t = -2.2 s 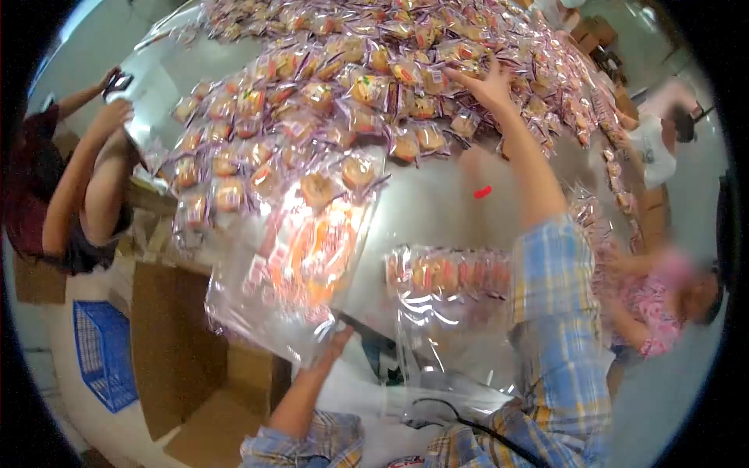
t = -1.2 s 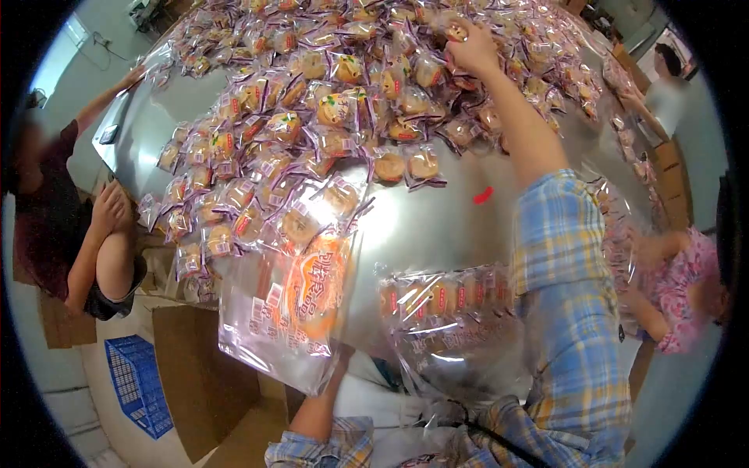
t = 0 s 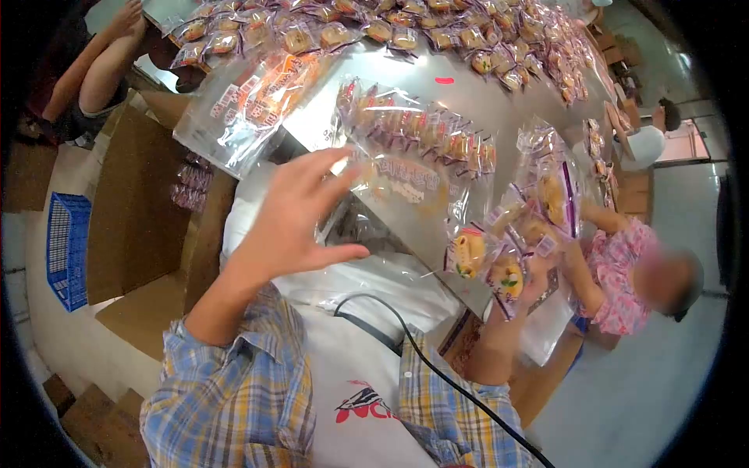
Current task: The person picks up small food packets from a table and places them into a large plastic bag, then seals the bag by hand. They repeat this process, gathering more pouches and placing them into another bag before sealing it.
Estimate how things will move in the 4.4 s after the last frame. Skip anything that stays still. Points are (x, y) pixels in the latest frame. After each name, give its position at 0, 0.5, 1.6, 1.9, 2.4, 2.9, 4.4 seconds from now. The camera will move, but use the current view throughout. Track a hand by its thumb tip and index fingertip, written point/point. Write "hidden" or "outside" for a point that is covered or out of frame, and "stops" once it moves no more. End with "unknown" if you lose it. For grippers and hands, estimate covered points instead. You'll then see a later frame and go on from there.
large clear plastic bag: (404, 187) (411, 186) (407, 194) (411, 194) (419, 187) (417, 186) (408, 192)
large handful of purple-edged cake packets: (515, 240) (390, 282) (438, 211) (418, 176) (418, 164) (414, 160) (416, 178)
left hand: (344, 214)/(353, 177) (396, 157)/(407, 142) (384, 191)/(385, 157) (366, 208)/(366, 189) (351, 214)/(353, 202) (348, 223)/(350, 213) (358, 237)/(358, 228)
right hand: (527, 257)/(532, 227) (399, 302)/(409, 239) (478, 207)/(464, 190) (422, 183)/(463, 159) (384, 184)/(409, 153) (395, 176)/(407, 160) (379, 170)/(385, 163)

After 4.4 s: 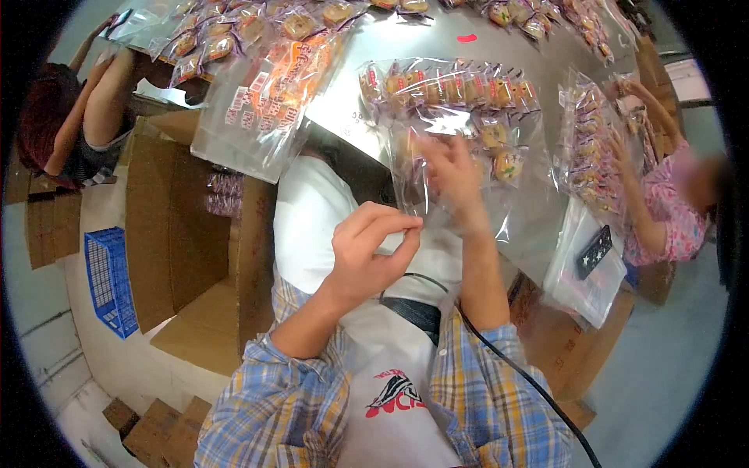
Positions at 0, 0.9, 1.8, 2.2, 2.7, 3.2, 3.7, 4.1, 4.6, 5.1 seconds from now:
large handful of purple-edged cake packets: (462, 150) (437, 146) (435, 141) (429, 140) (429, 137) (428, 127) (433, 133) stops
left hand: (413, 228)/(412, 219) (456, 319)/(466, 296) (410, 163)/(381, 145) (412, 142)/(366, 138) (399, 143)/(374, 147) (410, 141)/(364, 137) (409, 156)/(374, 147) (423, 168)/(413, 150) (420, 148)/(421, 125) (420, 148)/(428, 117)
right hand: (421, 147)/(425, 138) (446, 148)/(463, 118) (425, 154)/(429, 116) (460, 160)/(467, 123) (461, 151)/(469, 129) (452, 155)/(481, 129) (417, 153)/(437, 134) (422, 158)/(439, 130) (427, 158)/(439, 128) (466, 181)/(488, 153)

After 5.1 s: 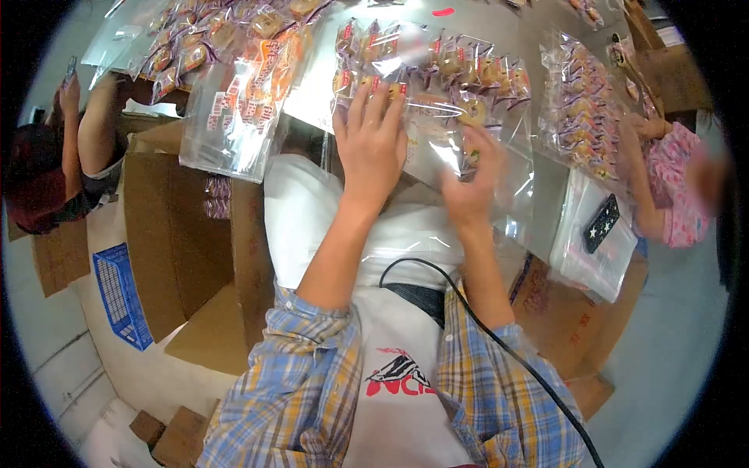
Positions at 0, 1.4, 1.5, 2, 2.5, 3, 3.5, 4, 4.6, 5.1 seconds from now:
large handful of purple-edged cake packets: (412, 105) (404, 103) (405, 105) (404, 105) (401, 102) (401, 103) (395, 97) (392, 96) stops
left hand: (398, 129)/(401, 95) (411, 127)/(420, 103) (411, 127)/(417, 110) (406, 123)/(410, 111) (405, 121)/(408, 116) (421, 137)/(397, 105) (420, 126)/(419, 103) (420, 124)/(428, 97) (429, 129)/(436, 100) (427, 126)/(434, 103)
right hand: (452, 158)/(470, 125) (462, 125)/(476, 107) (471, 123)/(476, 109) (450, 143)/(473, 119) (426, 148)/(457, 124) (444, 147)/(474, 118) (438, 140)/(461, 105) (440, 139)/(454, 106) (441, 151)/(454, 120) outside

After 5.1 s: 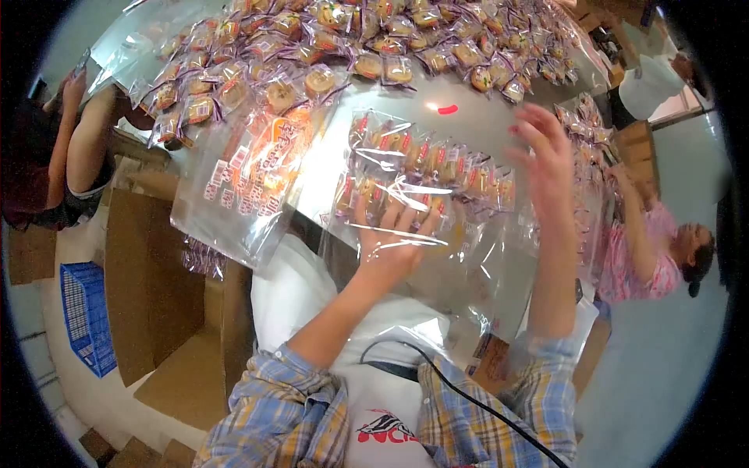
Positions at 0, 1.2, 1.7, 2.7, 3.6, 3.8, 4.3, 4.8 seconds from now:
small handful of purple-edged cake packets: (383, 68) (363, 68) (413, 62) (444, 304) (452, 237) (454, 230) hidden hidden
left hand: (423, 236)/(433, 218) (421, 238)/(435, 216) (422, 242)/(436, 218) (445, 238)/(442, 193) (362, 348)/(365, 342) (354, 308)/(350, 300) (371, 313)/(367, 312) (384, 316)/(380, 312)
right hand: (527, 122)/(526, 106) (364, 89)/(375, 55) (405, 59)/(407, 55) (428, 305)/(434, 299) (449, 248)/(463, 225) (449, 250)/(462, 229) (473, 271)/(480, 256) (505, 272)/(505, 259)

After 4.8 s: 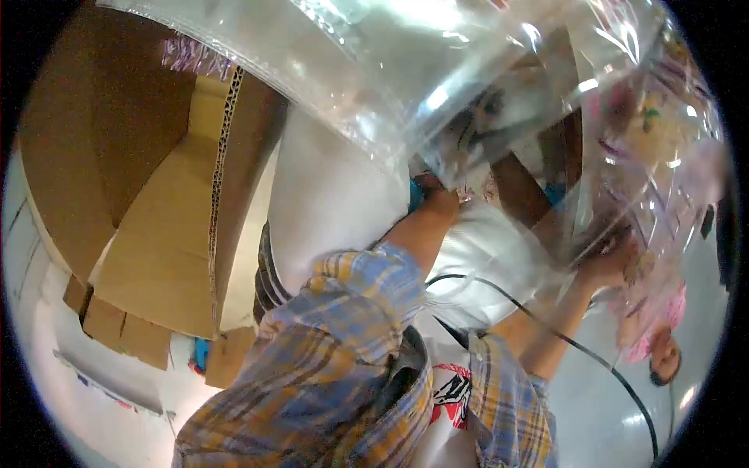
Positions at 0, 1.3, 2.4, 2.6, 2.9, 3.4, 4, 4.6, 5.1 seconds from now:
single purple-edged cake packet: hidden hidden (478, 162) (477, 167) (483, 175) (529, 224) (491, 331) (551, 441) (516, 360)
left hand: (465, 186)/(458, 173) (445, 205)/(446, 190) (453, 214)/(440, 196) (454, 215)/(440, 197) (456, 218)/(443, 200) (465, 243)/(453, 226) (441, 215)/(450, 201) (540, 334)/(561, 307) (468, 268)/(450, 256)
right hand: (625, 248)/(628, 231) (517, 210)/(530, 199) (456, 177)/(453, 186) (453, 172)/(450, 182) (461, 175)/(459, 186) (513, 179)/(516, 173) (467, 354)/(509, 324) (543, 349)/(577, 309) (503, 322)/(529, 315)

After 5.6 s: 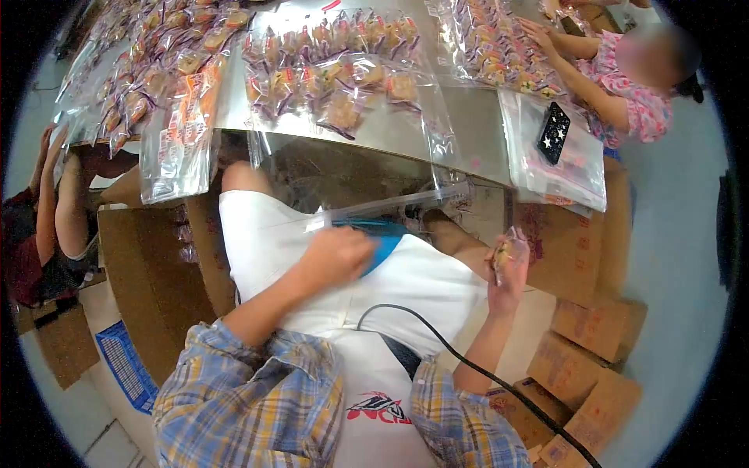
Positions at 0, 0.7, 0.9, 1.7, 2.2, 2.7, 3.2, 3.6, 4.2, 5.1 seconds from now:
small handful of purple-edged cake packets: (377, 84) (377, 84) (377, 84) (377, 84) (369, 73) (375, 75) (372, 72) (374, 74) (369, 73) (365, 71)
single purple-edged cake packet: (508, 255) (331, 97) (307, 80) (277, 81) (267, 74) (267, 74) (267, 74) (267, 74) (277, 81) (289, 42)
left hand: (363, 253)/(370, 233) (294, 99)/(293, 70) (285, 92)/(285, 69) (290, 95)/(287, 70) (291, 93)/(288, 68) (304, 87)/(288, 61) (296, 84)/(286, 62) (304, 81)/(295, 60) (314, 82)/(309, 64) (314, 79)/(322, 58)
right hand: (508, 260)/(516, 229) (341, 136)/(371, 104) (329, 117)/(358, 96) (312, 104)/(333, 86) (324, 61)/(327, 58) (329, 76)/(341, 66) (328, 85)/(342, 56) (353, 75)/(360, 57) (338, 97)/(353, 65) (367, 74)/(383, 64)

